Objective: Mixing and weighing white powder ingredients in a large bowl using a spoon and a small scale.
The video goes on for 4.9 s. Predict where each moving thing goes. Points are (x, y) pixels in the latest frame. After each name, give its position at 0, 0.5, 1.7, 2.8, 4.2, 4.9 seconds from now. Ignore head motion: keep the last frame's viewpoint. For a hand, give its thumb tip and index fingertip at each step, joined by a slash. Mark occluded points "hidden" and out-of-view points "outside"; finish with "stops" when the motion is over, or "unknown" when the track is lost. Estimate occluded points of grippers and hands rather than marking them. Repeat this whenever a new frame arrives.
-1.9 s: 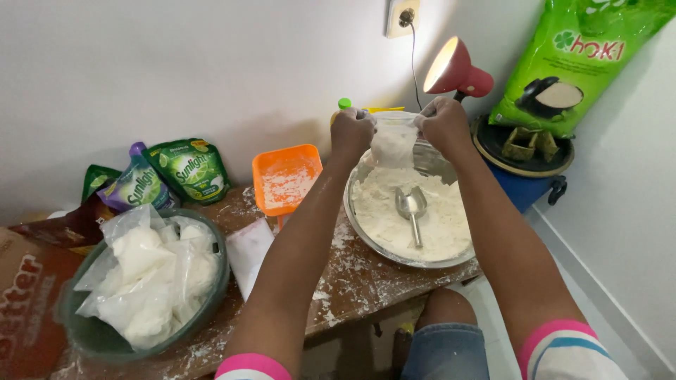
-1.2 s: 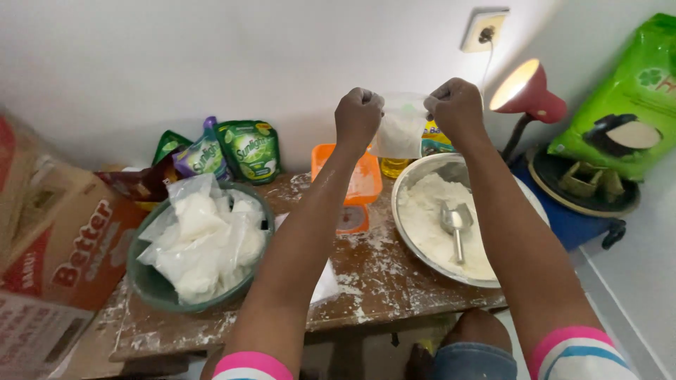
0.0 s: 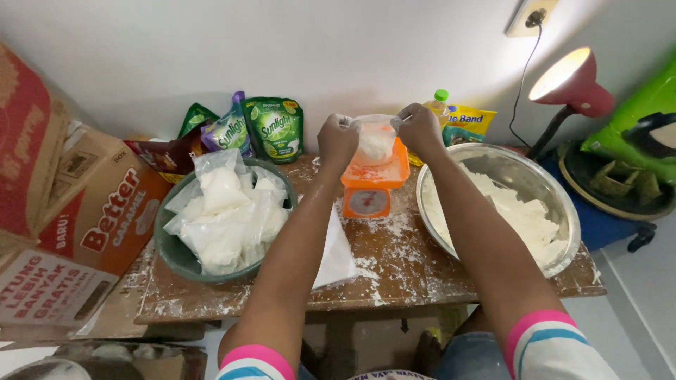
small clear plastic bag of white powder: (374, 142) (373, 141) (374, 140) (393, 130) (481, 196) (476, 233)
left hand: (360, 125)/(352, 125) (360, 124)/(351, 126) (358, 124)/(354, 124) (369, 98)/(368, 106) (465, 182)/(458, 183) (468, 213)/(463, 216)
right hand: (393, 121)/(398, 120) (393, 119)/(397, 119) (402, 120)/(398, 117) (420, 99)/(424, 102) (505, 184)/(504, 181) (484, 231)/(490, 223)

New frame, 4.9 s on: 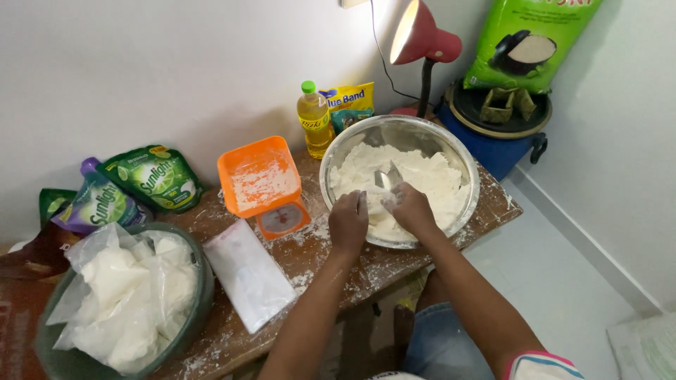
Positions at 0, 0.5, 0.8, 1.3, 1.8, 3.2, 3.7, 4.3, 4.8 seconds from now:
small clear plastic bag of white powder: (379, 210) (379, 205) (372, 197) (366, 189) (359, 185) (369, 201) (367, 198) (364, 180) (364, 184)
metal scoop: (389, 179) (389, 179) (389, 179) (389, 179) (389, 179) (375, 159) (374, 167) (390, 150) (382, 158)
left hand: (363, 195)/(362, 198) (362, 198)/(358, 201) (350, 188)/(346, 190) (352, 182)/(352, 187) (347, 181)/(342, 188) (355, 203)/(356, 186) (350, 202)/(356, 192) (345, 177)/(347, 161) (352, 179)/(349, 157)
right hand: (385, 204)/(390, 194) (392, 199)/(393, 192) (406, 209)/(402, 200) (376, 177)/(374, 177) (367, 170)/(364, 169) (395, 183)/(395, 179) (391, 186)/(393, 186) (415, 173)/(416, 165) (415, 173)/(417, 163)

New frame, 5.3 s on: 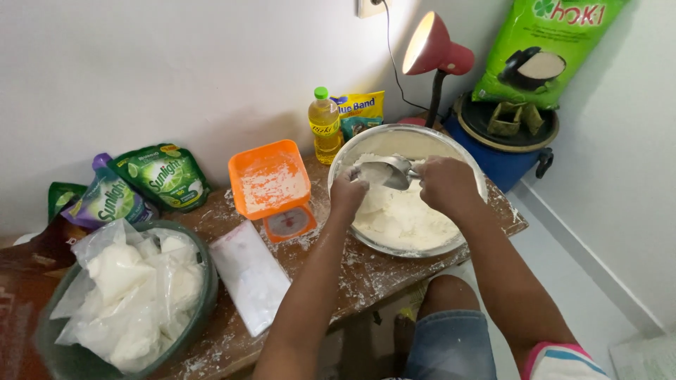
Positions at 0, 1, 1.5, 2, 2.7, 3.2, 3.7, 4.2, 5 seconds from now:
small clear plastic bag of white powder: (373, 190) (371, 194) (375, 197) (373, 196) (375, 198) (374, 199) (373, 198) (375, 152) (287, 140)
metal scoop: (393, 172) (421, 167) (407, 197) (394, 205) stops
left hand: (367, 187)/(360, 169) (353, 190)/(357, 175) (358, 189)/(357, 185) (353, 188)/(356, 188) (354, 187)/(355, 185) (353, 188)/(355, 185) (356, 185)/(356, 186) (347, 130)/(348, 128) (243, 118)/(250, 117)
right hand: (423, 186)/(416, 177) (444, 190)/(442, 189) (418, 218)/(419, 217) (391, 187)/(389, 182) (399, 182)/(393, 176) (397, 184)/(391, 178) (399, 183)/(395, 177) (400, 128)/(402, 126) (306, 103)/(310, 101)

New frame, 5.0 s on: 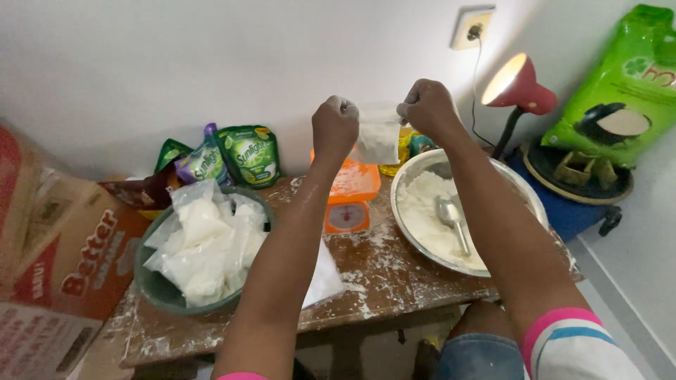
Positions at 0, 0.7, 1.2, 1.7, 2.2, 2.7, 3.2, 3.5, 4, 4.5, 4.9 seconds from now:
small clear plastic bag of white powder: (377, 137) (342, 147) (341, 153) (340, 152) (341, 153) (341, 152) (341, 154) (341, 153) (342, 151) (347, 142) (356, 184)
left hand: (349, 111)/(352, 112) (314, 132)/(317, 136) (321, 142)/(317, 141) (321, 142)/(318, 143) (319, 142)/(318, 144) (319, 143)/(318, 143) (318, 142)/(318, 144) (319, 143)/(318, 145) (316, 138)/(318, 142) (316, 120)/(315, 126) (323, 165)/(325, 173)
right hand: (401, 109)/(405, 108) (364, 122)/(361, 121) (354, 129)/(357, 128) (352, 129)/(354, 129) (352, 129)/(355, 129) (356, 131)/(357, 131) (357, 130)/(357, 130) (356, 130)/(356, 131) (359, 128)/(359, 132) (367, 111)/(365, 113) (377, 158)/(377, 158)

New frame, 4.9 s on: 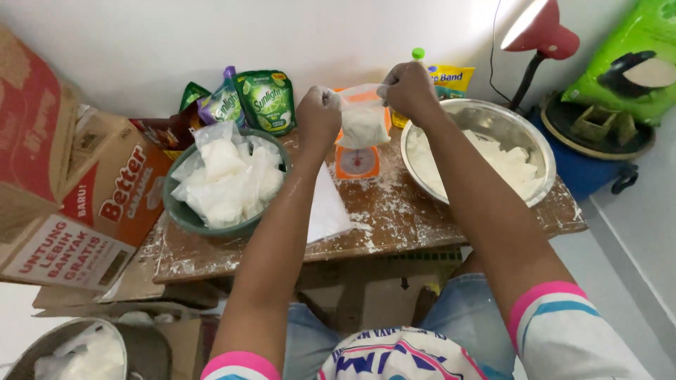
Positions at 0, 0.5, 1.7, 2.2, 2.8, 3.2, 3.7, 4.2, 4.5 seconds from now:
small clear plastic bag of white powder: (362, 119) (370, 200) (373, 225) stops
left hand: (330, 97)/(332, 106) (345, 190)/(348, 192) (360, 217)/(356, 213) (350, 219)/(349, 210) (359, 200)/(360, 202) (348, 210)/(350, 203) (357, 209)/(361, 206) (349, 203)/(346, 202) (350, 206)/(354, 204)
right hand: (384, 94)/(384, 93) (392, 182)/(388, 182) (385, 211)/(384, 209) (392, 205)/(393, 197) (394, 204)/(398, 202) (390, 200)/(388, 194) (389, 199)/(390, 197) (388, 199)/(390, 190) (387, 198)/(387, 192)

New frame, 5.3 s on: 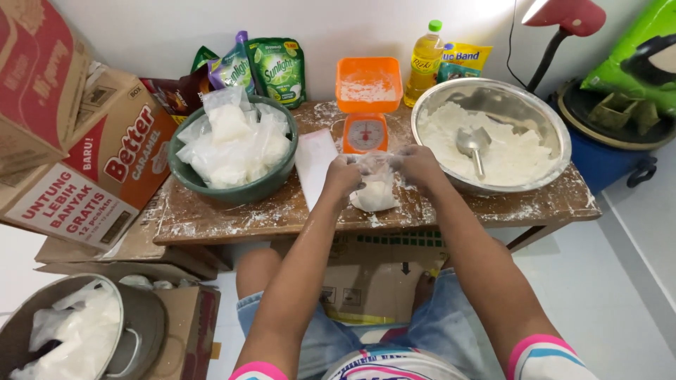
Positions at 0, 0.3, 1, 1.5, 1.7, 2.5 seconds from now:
left hand: (365, 167)/(359, 160) (360, 161)/(357, 159) (362, 166)/(353, 158) (352, 169)/(354, 164) (359, 169)/(356, 175) (357, 167)/(355, 167)

